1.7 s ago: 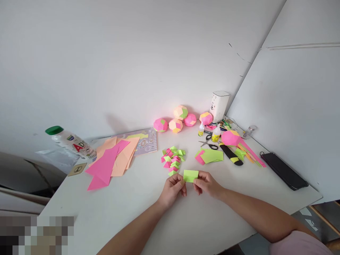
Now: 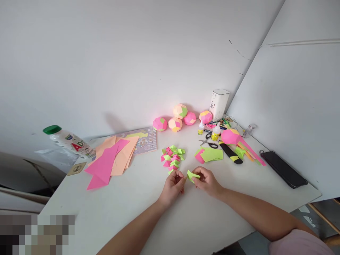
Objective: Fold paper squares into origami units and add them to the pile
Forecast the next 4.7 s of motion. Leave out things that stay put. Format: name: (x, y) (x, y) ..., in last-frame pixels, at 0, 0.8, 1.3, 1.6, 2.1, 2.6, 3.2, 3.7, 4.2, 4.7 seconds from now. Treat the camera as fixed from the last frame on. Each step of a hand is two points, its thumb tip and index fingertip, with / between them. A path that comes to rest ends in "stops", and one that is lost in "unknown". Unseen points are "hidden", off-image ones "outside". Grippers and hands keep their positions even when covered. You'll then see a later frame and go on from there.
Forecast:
lime green paper square: (192, 176) (190, 182) (189, 184) (189, 184) (190, 184) (191, 182) (187, 176) stops
left hand: (186, 176)/(183, 178) (188, 184)/(189, 172) (188, 183)/(188, 173) (188, 178)/(189, 175) (186, 176)/(187, 182) (181, 173)/(185, 180) (183, 173)/(185, 181) (185, 174)/(185, 182) (186, 175)/(188, 180) (190, 179)/(190, 182)
right hand: (192, 178)/(194, 179) (196, 185)/(186, 176) (193, 183)/(186, 178) (194, 182)/(187, 179) (192, 178)/(194, 181) (193, 175)/(198, 180) (194, 182)/(194, 180) (191, 184)/(190, 183) (192, 179)/(192, 182) (192, 177)/(193, 180)

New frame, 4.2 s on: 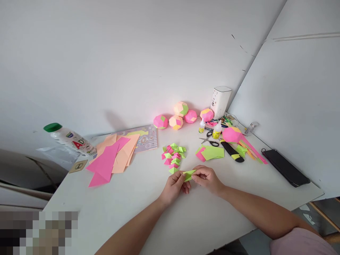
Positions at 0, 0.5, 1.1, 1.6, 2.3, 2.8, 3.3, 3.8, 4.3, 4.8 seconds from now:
left hand: (187, 173)/(189, 178) (191, 177)/(191, 180) (190, 177)/(189, 183) (189, 176)/(188, 180) (189, 175)/(190, 178) (191, 178)/(189, 183) (192, 181)/(189, 184) (191, 183)/(186, 185) (192, 184)/(188, 185) (187, 176)/(184, 179)
right hand: (193, 177)/(193, 180) (194, 175)/(194, 178) (194, 176)/(195, 178) (193, 176)/(196, 171) (192, 175)/(195, 180) (192, 176)/(194, 181) (192, 179)/(194, 183) (195, 183)/(195, 183) (192, 182)/(194, 185) (195, 174)/(197, 178)

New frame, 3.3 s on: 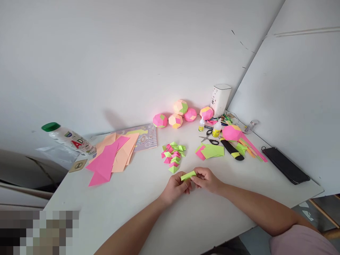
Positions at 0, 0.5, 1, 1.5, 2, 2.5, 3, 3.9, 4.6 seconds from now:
lime green paper square: (188, 176) (187, 176) (188, 177) (193, 169) (190, 175) (190, 174) (187, 170) (191, 177) (190, 180)
left hand: (192, 179)/(189, 183) (191, 181)/(186, 183) (191, 182)/(188, 184) (186, 175)/(183, 177) (189, 176)/(182, 173) (187, 177)/(181, 174) (183, 174)/(181, 174) (190, 177)/(184, 178) (191, 181)/(193, 172)
right hand: (192, 178)/(194, 181) (195, 181)/(195, 181) (191, 181)/(193, 183) (195, 172)/(197, 177) (192, 180)/(192, 182) (194, 178)/(195, 181) (198, 174)/(200, 177) (194, 177)/(198, 179) (194, 180)/(200, 181)

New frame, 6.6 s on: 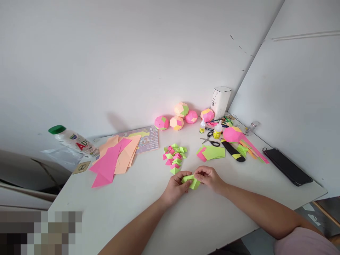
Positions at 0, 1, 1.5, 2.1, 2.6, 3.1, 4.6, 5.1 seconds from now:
left hand: (193, 180)/(193, 175) (193, 179)/(192, 173) (192, 178)/(193, 175) (191, 176)/(189, 178) (191, 176)/(188, 179) (191, 177)/(187, 179) (191, 179)/(188, 182) (191, 180)/(189, 183)
right hand: (195, 174)/(196, 177) (194, 176)/(191, 173) (193, 177)/(189, 173) (194, 179)/(190, 178) (194, 179)/(190, 181) (193, 179)/(191, 183) (194, 181)/(193, 185) (196, 183)/(197, 183)

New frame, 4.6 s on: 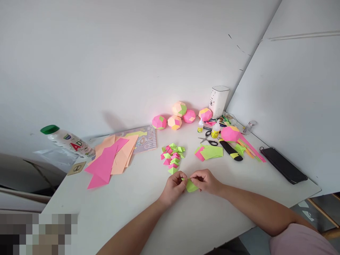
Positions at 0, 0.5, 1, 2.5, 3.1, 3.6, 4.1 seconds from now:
lime green paper square: (191, 185) (191, 185) (189, 181) (187, 180) stops
left hand: (189, 178)/(186, 181) (189, 180)/(186, 182) (185, 175)/(183, 178) (185, 173)/(179, 171) (187, 177)/(186, 172) (187, 178)/(188, 170) (189, 180)/(189, 172)
right hand: (192, 181)/(191, 184) (194, 182)/(195, 183) (195, 174)/(196, 175) (192, 177)/(190, 178) (190, 180)/(190, 175) (191, 178)/(195, 179) (192, 178)/(192, 181)

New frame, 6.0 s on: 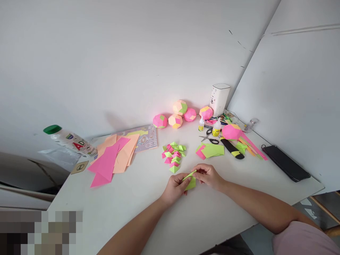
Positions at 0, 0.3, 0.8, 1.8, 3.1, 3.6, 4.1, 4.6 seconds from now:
left hand: (192, 177)/(196, 179) (192, 178)/(196, 176) (192, 178)/(196, 176) (190, 177)/(195, 177) (191, 176)/(193, 181) (190, 176)/(191, 180) (189, 176)/(189, 180) (186, 175)/(184, 178)
right hand: (193, 174)/(192, 173) (193, 174)/(193, 174) (194, 174)/(195, 174) (196, 167)/(197, 172) (193, 176)/(191, 178) stops

